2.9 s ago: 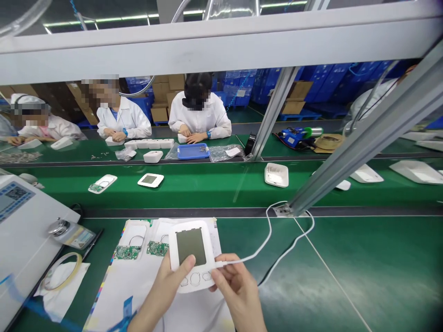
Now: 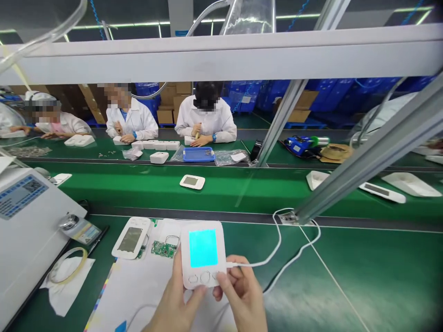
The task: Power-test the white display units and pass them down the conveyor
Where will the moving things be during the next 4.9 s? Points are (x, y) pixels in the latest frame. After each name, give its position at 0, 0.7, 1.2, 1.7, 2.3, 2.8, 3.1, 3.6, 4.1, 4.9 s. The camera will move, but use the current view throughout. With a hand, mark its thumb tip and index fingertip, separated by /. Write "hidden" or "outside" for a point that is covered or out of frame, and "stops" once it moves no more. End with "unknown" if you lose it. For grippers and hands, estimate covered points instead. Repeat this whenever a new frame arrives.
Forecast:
white display unit: (204, 255) (209, 255) (210, 257) (207, 257) (209, 257) (211, 256) (212, 256) (212, 257) (184, 240) (182, 179)
white display unit: (189, 255) (189, 255) (189, 255) (189, 255) (189, 255) (189, 255) (189, 255) (189, 255) (189, 255) (199, 237)
left hand: (204, 280)/(184, 241) (212, 281)/(175, 238) (214, 282)/(177, 238) (203, 268)/(179, 238) (203, 271)/(178, 237) (194, 271)/(181, 242) (193, 271)/(185, 242) (193, 269)/(182, 242) (178, 233)/(175, 228) (194, 240)/(194, 233)
right hand: (220, 268)/(223, 265) (222, 270)/(227, 265) (221, 270)/(228, 268) (226, 269)/(224, 266) (228, 270)/(227, 267) (230, 270)/(228, 267) (231, 271)/(228, 266) (230, 270)/(228, 266) (240, 268)/(224, 270) (238, 266)/(228, 268)

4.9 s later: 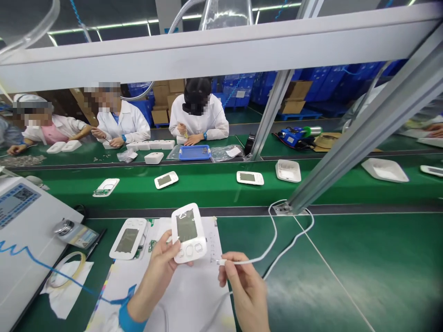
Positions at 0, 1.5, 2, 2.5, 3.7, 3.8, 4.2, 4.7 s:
white display unit: (188, 233) hidden hidden (202, 245) stops
white display unit: (105, 187) (105, 187) (129, 187) (174, 237) hidden hidden hidden hidden
left hand: (185, 237)/(186, 230) (168, 214)/(169, 210) (146, 192)/(144, 186) (184, 258)/(185, 239) (208, 269)/(187, 230) (209, 270)/(188, 230) (209, 271)/(186, 229) (209, 271)/(190, 230)

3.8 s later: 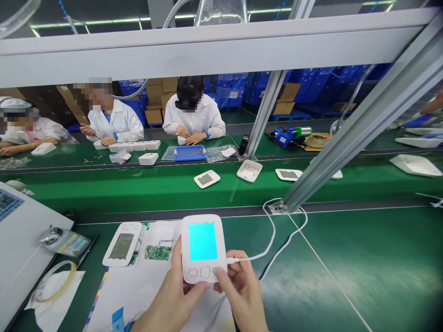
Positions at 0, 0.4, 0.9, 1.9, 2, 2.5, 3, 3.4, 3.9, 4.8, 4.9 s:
white display unit: (204, 248) (204, 249) (203, 249) (199, 250) (199, 250) (200, 251) (201, 251) (202, 249) (190, 183) stops
white display unit: hidden hidden hidden hidden hidden hidden hidden hidden (186, 251) (195, 254) (197, 242)
left hand: (208, 275)/(186, 234) (209, 277)/(183, 233) (208, 276)/(188, 234) (200, 263)/(187, 234) stops
right hand: (219, 263)/(222, 261) (219, 263)/(223, 260) (219, 264)/(223, 261) (220, 265)/(220, 262) (221, 265)/(219, 262) (222, 265)/(222, 261) (224, 265)/(222, 261) (224, 264)/(221, 260) (228, 260)/(217, 261) (224, 262)/(213, 266) (225, 262)/(216, 270)

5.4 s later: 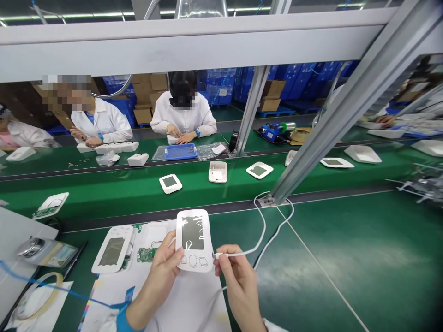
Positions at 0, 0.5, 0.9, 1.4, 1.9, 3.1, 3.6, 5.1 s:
white display unit: (194, 240) (194, 243) (193, 247) (193, 249) (192, 249) (192, 250) (193, 250) (189, 249)
left hand: (190, 248)/(187, 231) (194, 260)/(181, 226) (195, 275)/(176, 230) (195, 278)/(174, 231) (196, 278)/(173, 229) (197, 279)/(172, 230) (196, 281)/(175, 231) (190, 264)/(175, 232)
right hand: (222, 251)/(216, 255) (220, 254)/(214, 255) (216, 259)/(213, 256) (212, 261)/(214, 257) stops

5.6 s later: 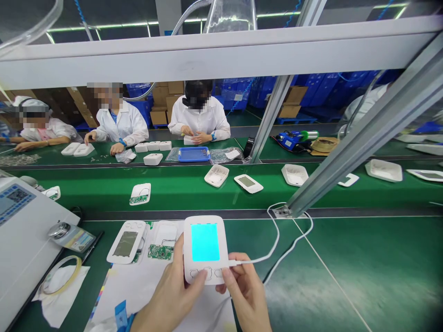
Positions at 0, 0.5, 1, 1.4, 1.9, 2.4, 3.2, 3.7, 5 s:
white display unit: (206, 250) (206, 249) (209, 249) (209, 248) (230, 185) stops
white display unit: (141, 194) (141, 194) (141, 194) (141, 194) (162, 195) (177, 199) (205, 246) stops
left hand: (203, 266)/(187, 233) (200, 263)/(184, 230) (194, 261)/(187, 232) (196, 261)/(190, 232) (183, 195)/(184, 194) (182, 200)/(181, 198) (199, 243)/(197, 230) (208, 272)/(196, 232) (207, 281)/(202, 248)

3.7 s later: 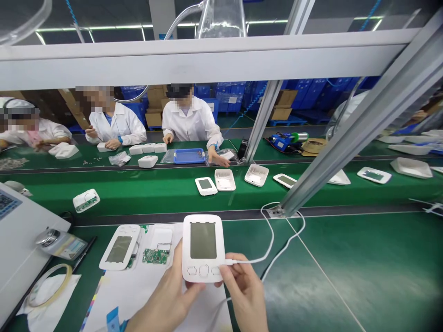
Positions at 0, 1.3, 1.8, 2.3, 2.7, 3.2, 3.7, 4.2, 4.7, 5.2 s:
white display unit: (204, 248) (202, 251) (197, 256) (197, 256) (197, 256) (206, 248) stops
white display unit: (86, 200) (86, 200) (104, 200) (128, 200) (153, 246) (159, 244) stops
left hand: (204, 275)/(192, 235) (203, 285)/(198, 251) (138, 200)/(136, 196) (131, 197)/(130, 195) (159, 217)/(159, 216) (210, 277)/(190, 235) (212, 276)/(191, 237) (200, 261)/(186, 233) (201, 265)/(187, 236) (195, 265)/(186, 236)

